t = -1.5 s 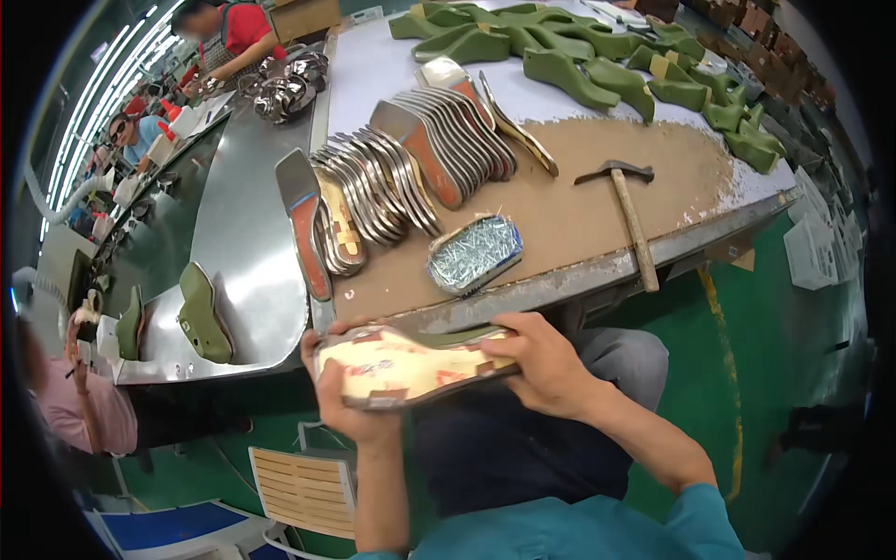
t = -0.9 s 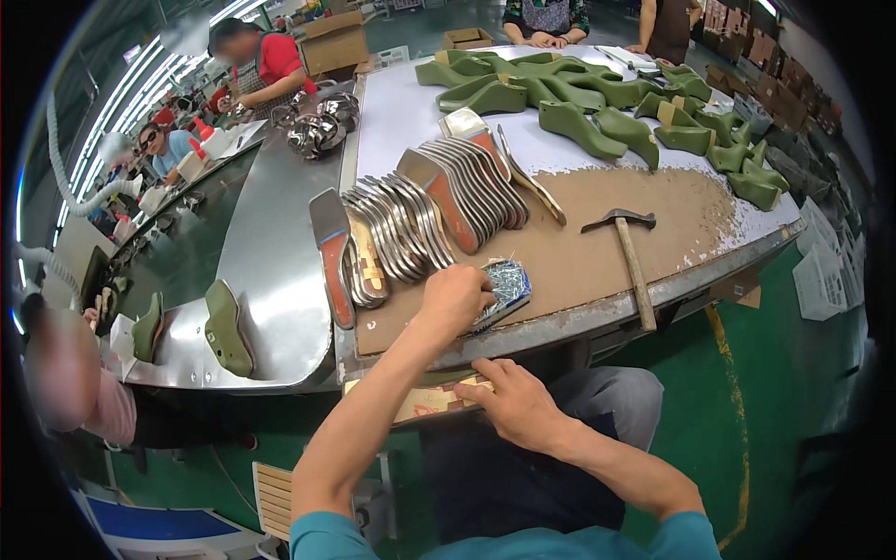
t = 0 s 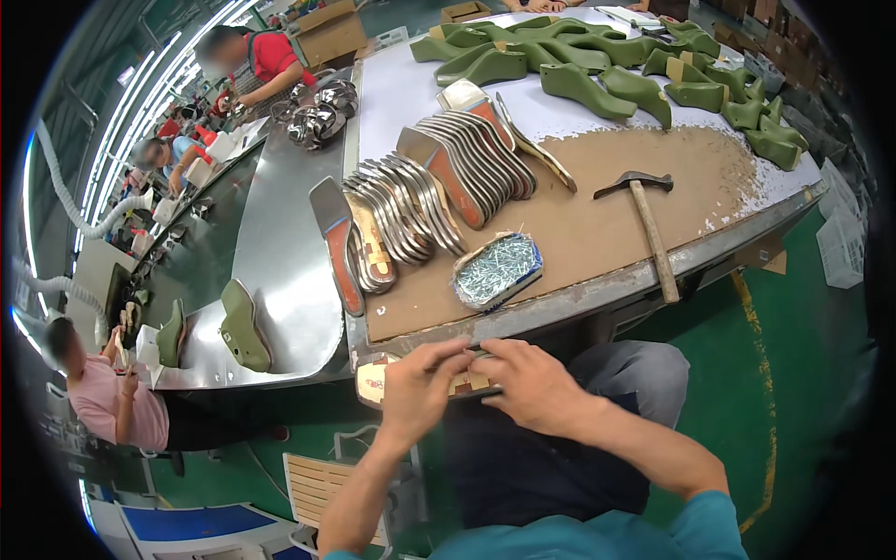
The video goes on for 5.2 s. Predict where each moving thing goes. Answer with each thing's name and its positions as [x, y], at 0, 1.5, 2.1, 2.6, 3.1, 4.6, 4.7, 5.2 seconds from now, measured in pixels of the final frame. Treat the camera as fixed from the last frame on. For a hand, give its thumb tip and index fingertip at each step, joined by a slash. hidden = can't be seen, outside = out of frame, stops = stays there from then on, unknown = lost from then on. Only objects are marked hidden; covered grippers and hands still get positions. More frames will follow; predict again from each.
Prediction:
wooden-handled hammer: [650, 227] [603, 317] [617, 341] [555, 350] [650, 253] [624, 222] [617, 224] [617, 218]
green shoe last: [431, 381] [443, 381] [433, 381] [431, 383] [430, 387] [230, 327] [205, 334] [198, 348]
silver-edged insole: [427, 379] [440, 375] [437, 371] [436, 373] [434, 375] hidden hidden [224, 343]
left hand: [455, 356]/[459, 342] [473, 399]/[467, 352] [480, 394]/[476, 353] [481, 394]/[474, 351] [479, 388]/[475, 344] [245, 336]/[223, 347] [218, 352]/[197, 367] [349, 281]/[330, 269]
right hand: [491, 399]/[477, 362] [629, 401]/[634, 345] [618, 409]/[612, 368] [605, 399]/[590, 359] [664, 295]/[661, 256] [657, 255]/[650, 229] [647, 256]/[641, 229] [645, 246]/[643, 225]

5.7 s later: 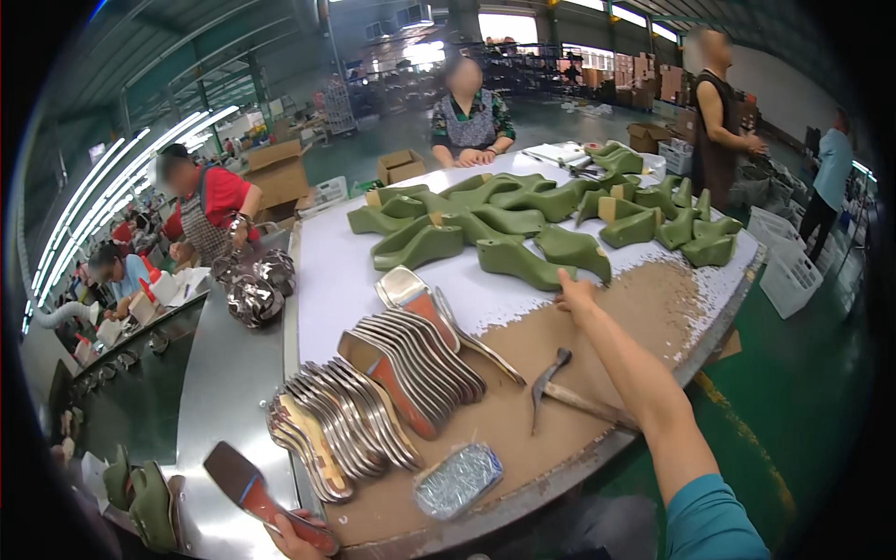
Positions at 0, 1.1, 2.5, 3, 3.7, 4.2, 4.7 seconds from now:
wooden-handled hammer: [577, 400] [577, 400] [577, 400] [577, 400] [578, 396] [604, 419] [551, 556]
green shoe last: [524, 263] [432, 538] outside outside outside [414, 557] [417, 545]
silver-edged insole: [263, 501] [421, 549] outside outside outside outside outside
left hand: [276, 513]/[266, 501] outside/[430, 532] [455, 479]/[447, 471] [443, 472]/[435, 468] outside/[473, 556] outside/[475, 559] outside/[472, 555]
right hand: [557, 276]/[562, 286] outside/[509, 531] outside outside [591, 448]/[587, 417] [625, 467]/[620, 435] outside

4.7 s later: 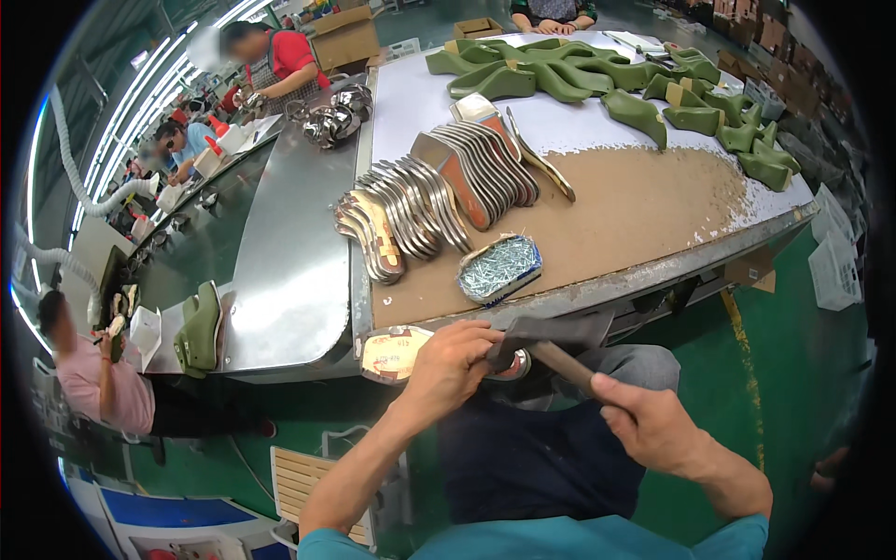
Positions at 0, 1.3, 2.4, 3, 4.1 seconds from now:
wooden-handled hammer: [567, 367] [741, 319] [618, 308] [663, 247] [663, 247]
green shoe last: [445, 363] [438, 375] [438, 375] [266, 285] [310, 235]
silver-edged insole: [441, 356] [441, 363] [439, 366] hidden [307, 276]
silver-edged insole: [536, 160] [536, 160] [536, 160] [541, 163] [315, 338]
left hand: [493, 369]/[497, 349] [491, 383]/[484, 340] [485, 390]/[482, 335] [296, 320]/[275, 323] [303, 340]/[326, 324]
right hand: [610, 412]/[601, 379] [670, 407]/[689, 370] [642, 341]/[629, 313] [576, 193]/[580, 184] [657, 136]/[671, 125]

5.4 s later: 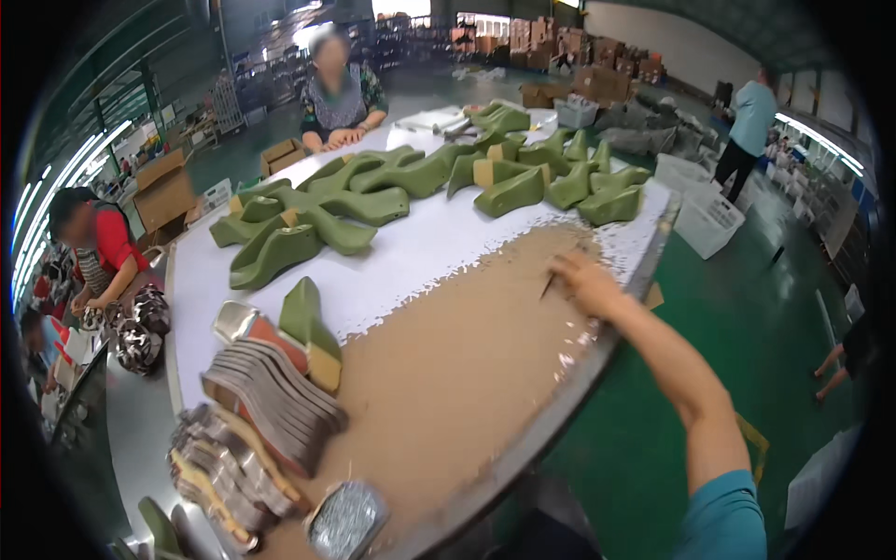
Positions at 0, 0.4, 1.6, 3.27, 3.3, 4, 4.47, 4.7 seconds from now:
wooden-handled hammer: [594, 305] [582, 265] [588, 283] stops
silver-edged insole: hidden hidden [449, 193] hidden hidden [357, 369] [364, 356] hidden
green shoe last with tan toe: hidden hidden hidden [607, 164] [607, 164] [581, 212] [478, 178] [350, 532]
green shoe last: [413, 174] [413, 174] [478, 152] [523, 159] stops
left hand: outside outside [422, 215]/[420, 201] [383, 235]/[385, 243] [382, 241]/[383, 249] [410, 345]/[396, 354] [342, 363]/[375, 375] [261, 506]/[305, 440]
right hand: [561, 290]/[547, 271] [563, 281]/[561, 253] [459, 179]/[465, 173] [541, 176]/[547, 170] [563, 171]/[572, 167] [575, 211]/[587, 218] [484, 212]/[477, 197] [562, 251]/[566, 219]

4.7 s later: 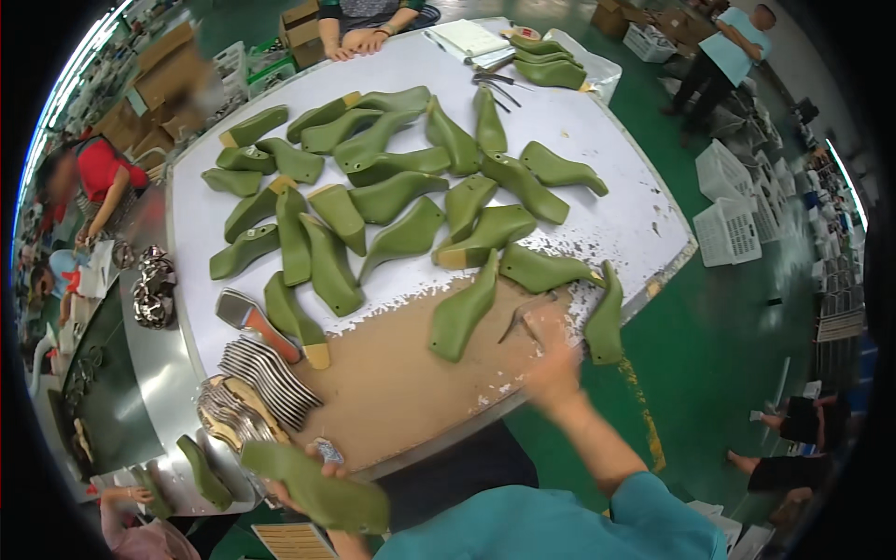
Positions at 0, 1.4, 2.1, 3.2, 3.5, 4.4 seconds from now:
silver-edged insole: hidden [273, 481] [305, 513] [316, 502] [311, 502] [310, 497]
green shoe last with tan toe: [316, 487] [303, 503] [305, 504] [323, 509] hidden hidden
left hand: [273, 479]/[296, 444] [262, 524]/[249, 458] [280, 511]/[262, 504] [330, 399]/[324, 391] [333, 393]/[329, 384] [324, 419]/[321, 411]
right hand: [516, 359]/[540, 329] [347, 493]/[324, 466] [351, 502]/[328, 500] stops

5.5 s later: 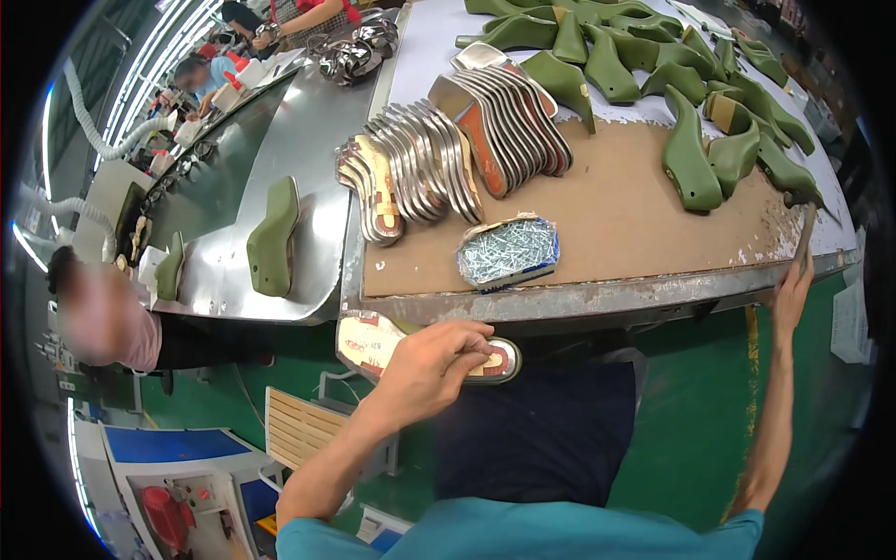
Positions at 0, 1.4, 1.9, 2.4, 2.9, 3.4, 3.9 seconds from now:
wooden-handled hammer: [805, 238] [619, 370] [572, 369] [569, 343] [590, 332] [583, 329] [652, 226]
silver-edged insole: [424, 351] [429, 355] [429, 349] [423, 353] [424, 349] [427, 347] [315, 297]
green shoe last with tan toe: [427, 340] [431, 365] [431, 357] [426, 360] [426, 357] [430, 355] [353, 296]
left hand: [481, 358]/[481, 348] [466, 386]/[477, 334] [476, 378]/[478, 331] [476, 377]/[476, 331] [475, 378]/[471, 330] [469, 376]/[461, 329] [358, 294]/[318, 241]
right hand: [794, 262]/[801, 245] [622, 433]/[638, 390] [612, 423]/[625, 387] [602, 407]/[596, 366] [616, 385]/[610, 351] [629, 373]/[601, 345] [676, 279]/[672, 248]

